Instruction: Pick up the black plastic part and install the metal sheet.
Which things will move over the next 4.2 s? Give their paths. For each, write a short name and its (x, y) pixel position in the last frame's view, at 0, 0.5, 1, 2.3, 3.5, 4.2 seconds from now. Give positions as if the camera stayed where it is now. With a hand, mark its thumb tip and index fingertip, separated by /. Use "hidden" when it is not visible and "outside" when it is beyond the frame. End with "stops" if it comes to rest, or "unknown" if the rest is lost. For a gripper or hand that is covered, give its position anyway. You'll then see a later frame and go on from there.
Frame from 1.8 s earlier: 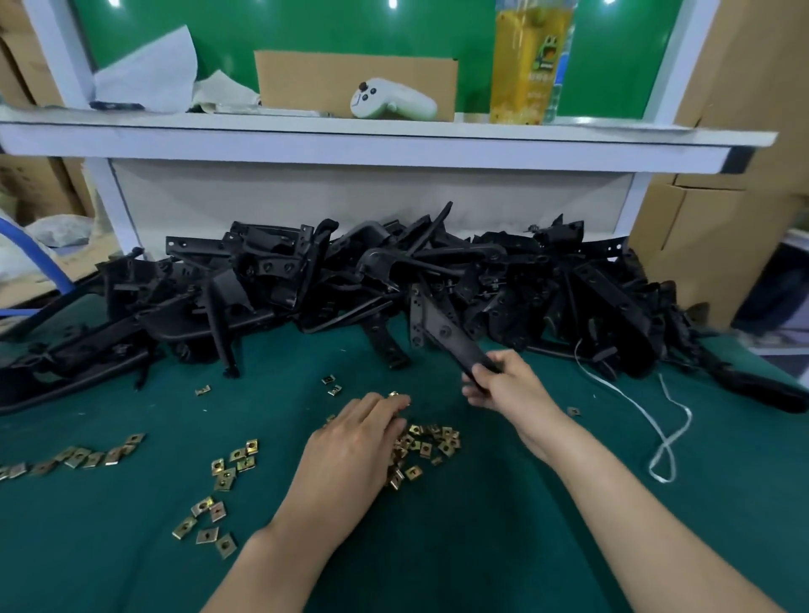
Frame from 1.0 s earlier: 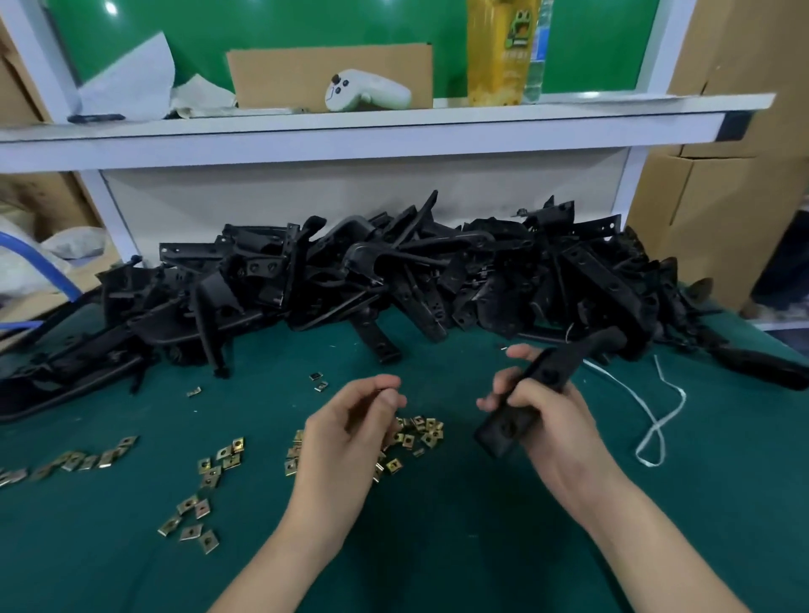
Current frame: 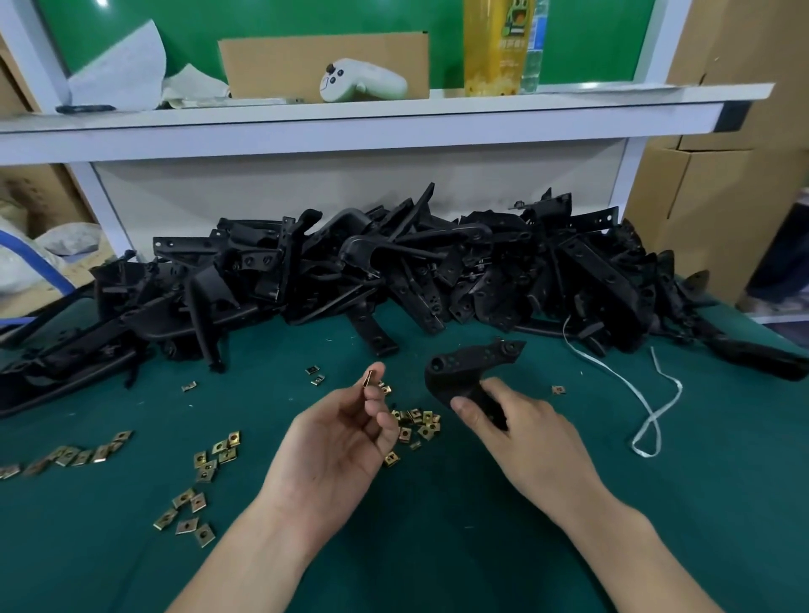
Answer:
black plastic bracket: (463, 375) (456, 384) (458, 388) (435, 417) (437, 406) (448, 397)
brass metal clip: (369, 377) (367, 373) (382, 378) (403, 408) (414, 406) (427, 390)
left hand: (371, 385)/(394, 369) (368, 380)/(396, 372) (381, 393)/(387, 367) (395, 394)/(408, 392) (430, 427)/(409, 387) (385, 434)/(368, 397)
right hand: (460, 401)/(475, 398) (455, 407)/(468, 396) (452, 412)/(463, 399) (432, 443)/(437, 413) (433, 441)/(436, 401) (445, 420)/(453, 398)

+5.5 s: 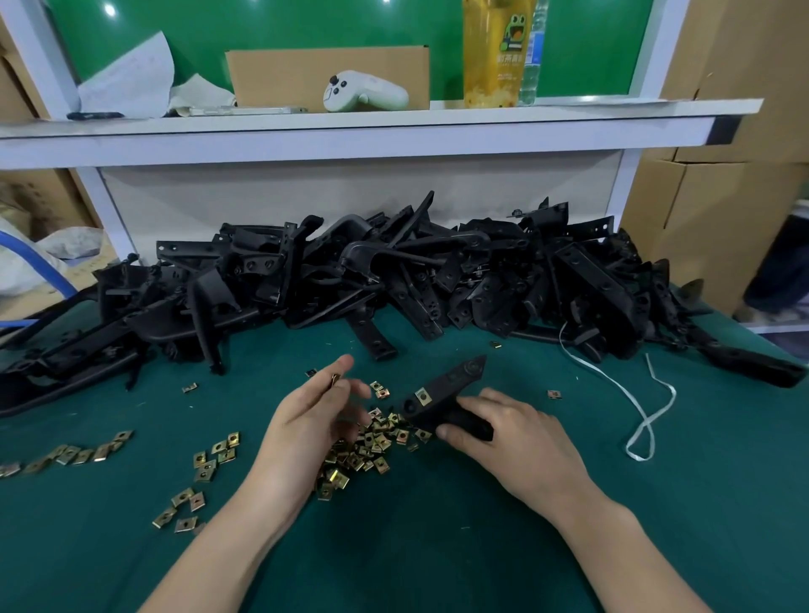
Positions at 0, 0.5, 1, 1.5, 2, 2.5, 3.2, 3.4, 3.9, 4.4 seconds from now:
black plastic bracket: (444, 402) (443, 403) (443, 403) (443, 403) (443, 404) (443, 404) (424, 424) (425, 422) (429, 422) (429, 416)
brass metal clip: (423, 397) (423, 397) (423, 396) (423, 398) (423, 398) (423, 397) (400, 429) (396, 436) hidden hidden
brass metal clip: (335, 378) (350, 378) (374, 384) (354, 376) (372, 382) (351, 372) (396, 393) (410, 398) (417, 403) (416, 395)
left hand: (339, 384)/(351, 355) (347, 384)/(360, 376) (361, 385)/(384, 384) (342, 366)/(378, 384) (364, 383)/(393, 374) (350, 375)/(373, 368) (387, 376)/(399, 379) (401, 379)/(413, 384) (415, 389)/(425, 381) (435, 416)/(430, 372)
right hand: (440, 427)/(446, 406) (440, 429)/(446, 406) (440, 430)/(446, 408) (442, 430)/(446, 402) (440, 431)/(446, 407) (440, 428)/(446, 405) (422, 447)/(425, 417) (419, 449)/(422, 421) stops

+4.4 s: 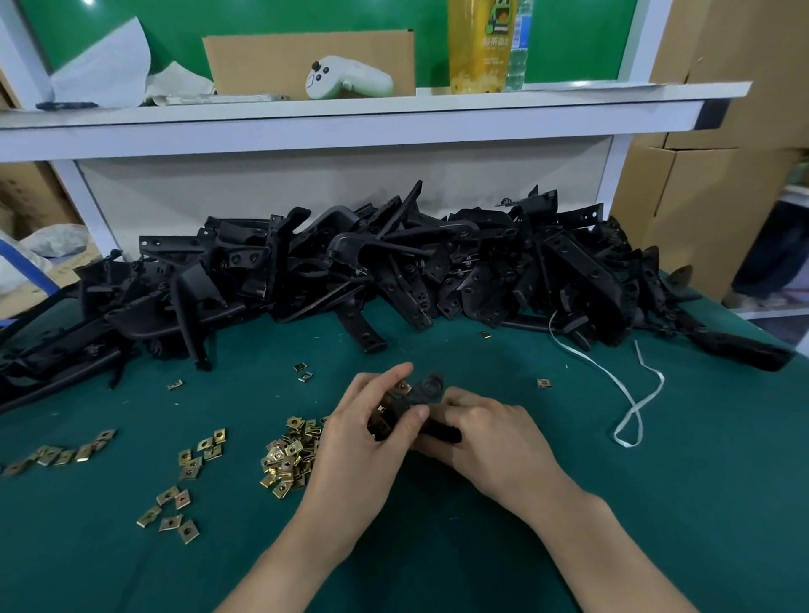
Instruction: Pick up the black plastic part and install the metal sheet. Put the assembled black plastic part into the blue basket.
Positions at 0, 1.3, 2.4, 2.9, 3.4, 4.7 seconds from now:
black plastic bracket: (417, 407) (422, 409) (425, 396) (674, 422) outside hidden
brass metal clip: hidden hidden (395, 401) (619, 409) hidden hidden
brass metal clip: (403, 387) (404, 385) (430, 377) (699, 408) hidden hidden
left hand: (422, 407)/(416, 363) (406, 390)/(413, 378) (425, 419)/(409, 388) (654, 460)/(665, 416) outside (367, 467)/(321, 420)
right hand: (409, 440)/(412, 416) (405, 439)/(410, 412) (419, 424)/(417, 397) (639, 445)/(628, 438) unknown

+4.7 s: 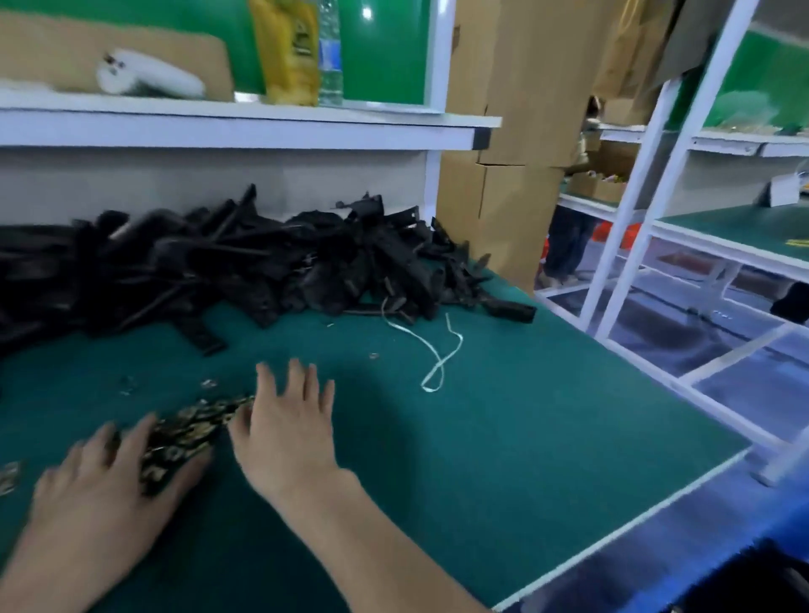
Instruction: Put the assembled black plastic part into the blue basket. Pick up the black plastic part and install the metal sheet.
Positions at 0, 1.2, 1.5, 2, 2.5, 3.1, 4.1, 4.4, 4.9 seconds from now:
black plastic bracket: hidden (175, 247) (166, 240) (319, 300) (241, 292) (280, 242) (262, 376) (263, 372) (269, 373)
black plastic bracket: hidden (219, 214) (207, 209) (310, 353) (298, 350) (277, 344) (354, 356) stops
brass metal clip: hidden hidden hidden (170, 372) (172, 373) (180, 375) (161, 371) (171, 372) (227, 401)
left hand: (195, 461)/(140, 430) (180, 389)/(185, 396) (163, 379)/(178, 377) (167, 378)/(182, 368) (156, 377)/(195, 377) (176, 389)/(188, 369) (153, 374)/(175, 369) (157, 370)/(172, 375) (217, 395)/(229, 408)
right hand: (241, 409)/(265, 361) (229, 281)/(241, 276) (229, 257)/(241, 255) (351, 256)/(359, 257) (293, 309)/(282, 295) (307, 227)/(318, 214) (319, 316)/(307, 303) (325, 313)/(313, 303) (330, 304)/(321, 290)

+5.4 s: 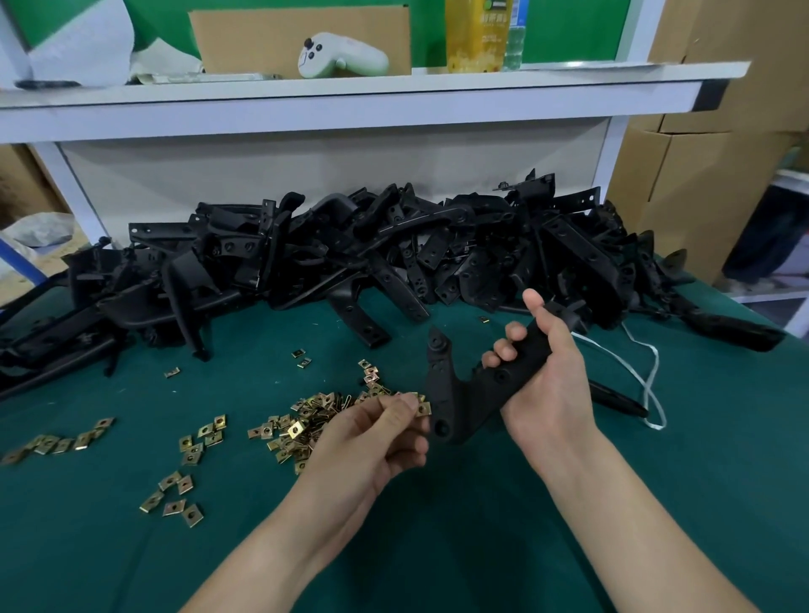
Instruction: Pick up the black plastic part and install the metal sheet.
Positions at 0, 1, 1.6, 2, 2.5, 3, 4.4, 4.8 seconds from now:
black plastic bracket: (484, 392) (486, 392) (492, 392) (495, 397) (500, 406) (495, 411) (489, 395) (475, 406)
brass metal clip: (423, 408) (415, 398) (426, 401) (440, 408) (451, 428) (450, 444) (447, 409) (442, 442)
left hand: (418, 399)/(427, 413) (403, 392)/(420, 405) (415, 395)/(431, 397) (432, 403)/(447, 407) (445, 423)/(458, 426) (448, 434)/(442, 390) (404, 408)/(373, 364) (347, 395)/(337, 400)
right hand: (531, 306)/(520, 289) (549, 314)/(538, 296) (547, 315)/(537, 298) (551, 320)/(542, 304) (540, 314)/(534, 300) (533, 309)/(524, 297) (548, 314)/(537, 309) (505, 324)/(496, 319)

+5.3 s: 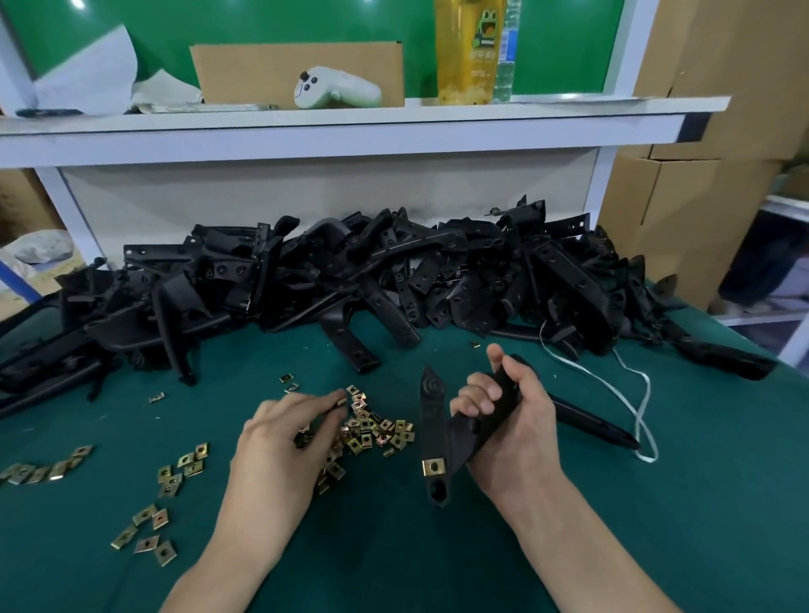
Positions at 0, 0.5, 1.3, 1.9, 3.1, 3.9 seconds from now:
black plastic bracket: (468, 432) (423, 503) (468, 434) (473, 431) (476, 427) (457, 442)
brass metal clip: (434, 466) (403, 567) (448, 475) (451, 472) (452, 465) (424, 471)
brass metal clip: (341, 402) (343, 399) (347, 393) (346, 393) (365, 403) (404, 424)
left hand: (342, 418)/(351, 400) (367, 416)/(359, 416) (337, 408)/(358, 382) (333, 390)/(354, 395) (359, 419)/(369, 401) (398, 433)/(407, 417)
right hand: (494, 357)/(485, 350) (400, 388)/(391, 370) (468, 354)/(464, 342) (473, 354)/(467, 342) (477, 355)/(475, 346) (471, 353)/(473, 346)

